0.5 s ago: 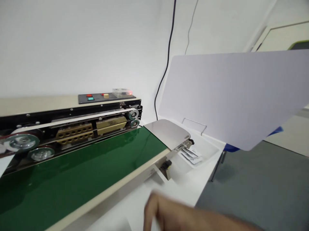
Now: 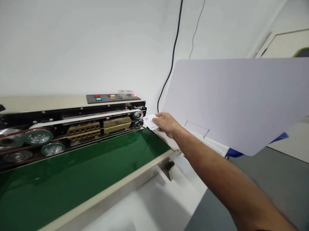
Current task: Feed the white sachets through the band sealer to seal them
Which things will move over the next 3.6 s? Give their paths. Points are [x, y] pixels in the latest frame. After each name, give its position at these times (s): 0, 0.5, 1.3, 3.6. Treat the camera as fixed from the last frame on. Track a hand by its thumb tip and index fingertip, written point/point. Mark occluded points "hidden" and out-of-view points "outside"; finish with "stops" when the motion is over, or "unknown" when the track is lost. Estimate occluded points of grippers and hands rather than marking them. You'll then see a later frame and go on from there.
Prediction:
white sachet: [151, 122] [130, 135] stops
white sachet: hidden hidden [125, 212] [129, 134]
right hand: [150, 117]/[150, 120] [135, 152]/[137, 143] [131, 214]/[127, 193] [127, 181]/[131, 155]

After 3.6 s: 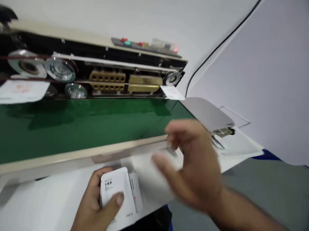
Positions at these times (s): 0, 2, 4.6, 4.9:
stack of white sachets: hidden [125, 199] [122, 196] [120, 189]
right hand: [156, 146]/[167, 120] [157, 149]/[161, 132] [174, 126]/[186, 117] [122, 199]/[133, 167]

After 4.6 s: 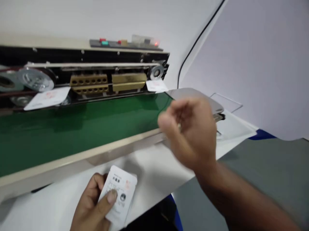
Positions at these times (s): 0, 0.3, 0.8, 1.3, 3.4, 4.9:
stack of white sachets: [118, 194] [116, 188] [114, 191] [119, 183] [117, 183] hidden
white sachet: hidden hidden hidden hidden [161, 84] [118, 93]
left hand: [115, 184]/[104, 192] [111, 183]/[109, 172] [105, 183]/[113, 171] [102, 173]/[115, 166] [109, 181]/[104, 175] unknown
right hand: [157, 119]/[167, 109] [118, 198]/[126, 165] [126, 189]/[128, 169] [124, 189]/[127, 162] [164, 82]/[161, 86] [159, 171]/[154, 162]

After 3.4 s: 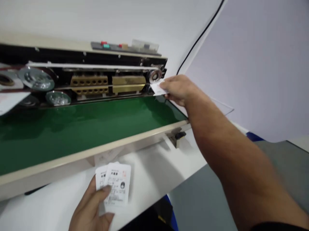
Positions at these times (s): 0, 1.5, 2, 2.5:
stack of white sachets: [115, 184] hidden hidden [111, 190]
white sachet: [159, 87] [118, 95] stops
white sachet: hidden [152, 173] [178, 90] [156, 89]
right hand: [161, 85]/[159, 89] [157, 171]/[152, 162] [177, 86]/[179, 87] [164, 85]/[172, 77]

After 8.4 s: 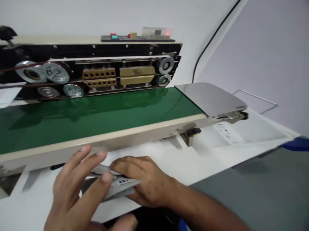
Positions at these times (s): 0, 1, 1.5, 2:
stack of white sachets: [112, 183] [128, 180] [124, 204] [128, 199]
left hand: [110, 195]/[105, 176] [129, 195]/[119, 158] [111, 166]/[131, 168] [123, 175]/[123, 162]
right hand: [119, 188]/[109, 171] [128, 196]/[126, 162] [129, 221]/[124, 218] [133, 201]/[138, 157]

